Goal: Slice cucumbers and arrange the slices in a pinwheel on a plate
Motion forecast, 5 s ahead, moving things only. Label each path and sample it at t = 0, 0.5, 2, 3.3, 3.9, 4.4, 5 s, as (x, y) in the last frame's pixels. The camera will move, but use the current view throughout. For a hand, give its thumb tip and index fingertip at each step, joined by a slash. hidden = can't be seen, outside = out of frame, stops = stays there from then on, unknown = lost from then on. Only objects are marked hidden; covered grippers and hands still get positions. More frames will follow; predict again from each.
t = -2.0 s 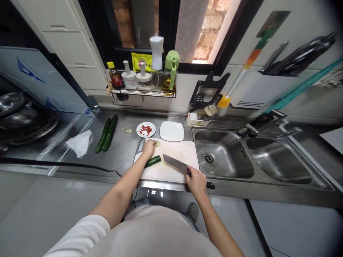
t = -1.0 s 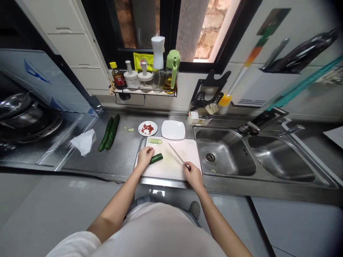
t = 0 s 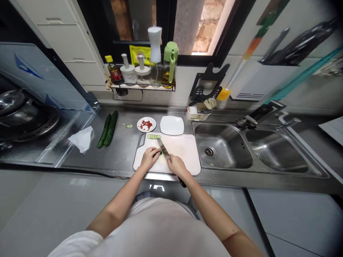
kitchen knife with black handle: (166, 153) (166, 153) (163, 152) (166, 159) (164, 156) (167, 160) (163, 152)
right hand: (169, 159)/(169, 159) (169, 160)/(168, 160) (166, 158)/(165, 158) (170, 165)/(169, 166) (167, 162)/(166, 161) (170, 166)/(169, 167) (165, 160)/(165, 159)

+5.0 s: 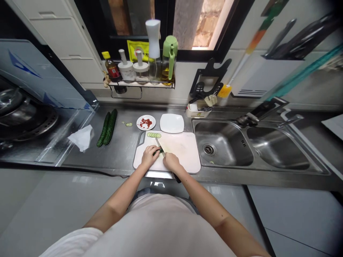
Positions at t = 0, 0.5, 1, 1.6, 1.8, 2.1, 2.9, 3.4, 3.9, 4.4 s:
kitchen knife with black handle: (162, 151) (166, 157) (166, 158) (164, 153) (166, 159) (170, 163) (178, 158) (179, 160) stops
thin cucumber slice: hidden hidden hidden hidden hidden hidden (166, 151) (167, 152) (160, 140) (161, 136)
left hand: (159, 151)/(161, 149) (159, 151)/(160, 149) (158, 151)/(160, 148) (158, 151)/(160, 148) (159, 151)/(160, 149) (159, 151)/(160, 148) (163, 148)/(164, 146) (166, 150)/(166, 150) (158, 139)/(158, 139) (159, 135)/(159, 135)
right hand: (165, 158)/(165, 157) (169, 164)/(168, 163) (169, 165)/(168, 164) (167, 161)/(166, 160) (170, 166)/(169, 165) (174, 168)/(173, 168) (185, 164)/(184, 155) (185, 166)/(185, 156) (189, 167)/(188, 159) (189, 167)/(188, 159)

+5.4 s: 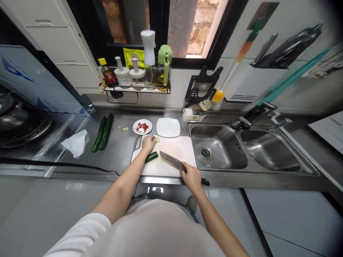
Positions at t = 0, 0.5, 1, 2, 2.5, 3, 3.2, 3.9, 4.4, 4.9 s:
kitchen knife with black handle: (177, 163) (175, 161) (172, 161) (162, 157) (161, 157) (163, 160) (165, 163) (159, 155) (161, 160) (159, 155)
left hand: (156, 140)/(155, 138) (148, 148)/(148, 147) (151, 154)/(152, 152) (155, 155)/(157, 153) stops
right hand: (184, 169)/(182, 163) (182, 166)/(181, 163) (178, 165)/(177, 163) (164, 163)/(165, 163) (164, 163)/(164, 163) (167, 166)/(166, 166) (169, 169)/(168, 170) (163, 162)/(162, 162) (166, 167)/(165, 167) (161, 161)/(161, 160)

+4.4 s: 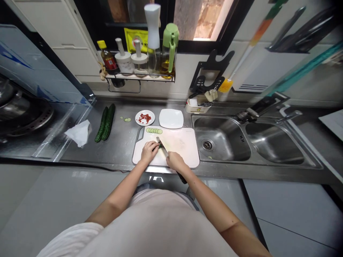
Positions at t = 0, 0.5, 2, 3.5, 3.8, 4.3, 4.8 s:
kitchen knife with black handle: (165, 151) (162, 146) (163, 151) (162, 148) (160, 144) (164, 152) (168, 157)
right hand: (169, 157)/(168, 157) (164, 152)/(164, 151) (167, 158)/(166, 158) (167, 156)/(165, 156) (164, 152)/(163, 151) (168, 158)/(167, 158) (172, 161)/(171, 162)

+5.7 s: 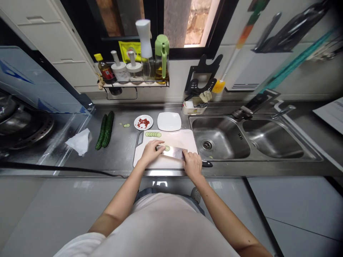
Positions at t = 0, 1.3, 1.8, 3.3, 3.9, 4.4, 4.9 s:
kitchen knife with black handle: (178, 153) (182, 158) (181, 158) (170, 146) (168, 151) (165, 152) (166, 154)
thin cucumber slice: (167, 148) (161, 135) stops
left hand: (164, 146)/(164, 143) (159, 134)/(159, 133) (160, 136)/(160, 135) (158, 153)/(156, 150) (158, 151)/(160, 148) stops
right hand: (184, 159)/(183, 151) (191, 164)/(189, 156) (190, 164)/(188, 156) (175, 154)/(173, 153) (171, 157)/(172, 159) (168, 158)/(169, 159) (170, 161)/(170, 161)

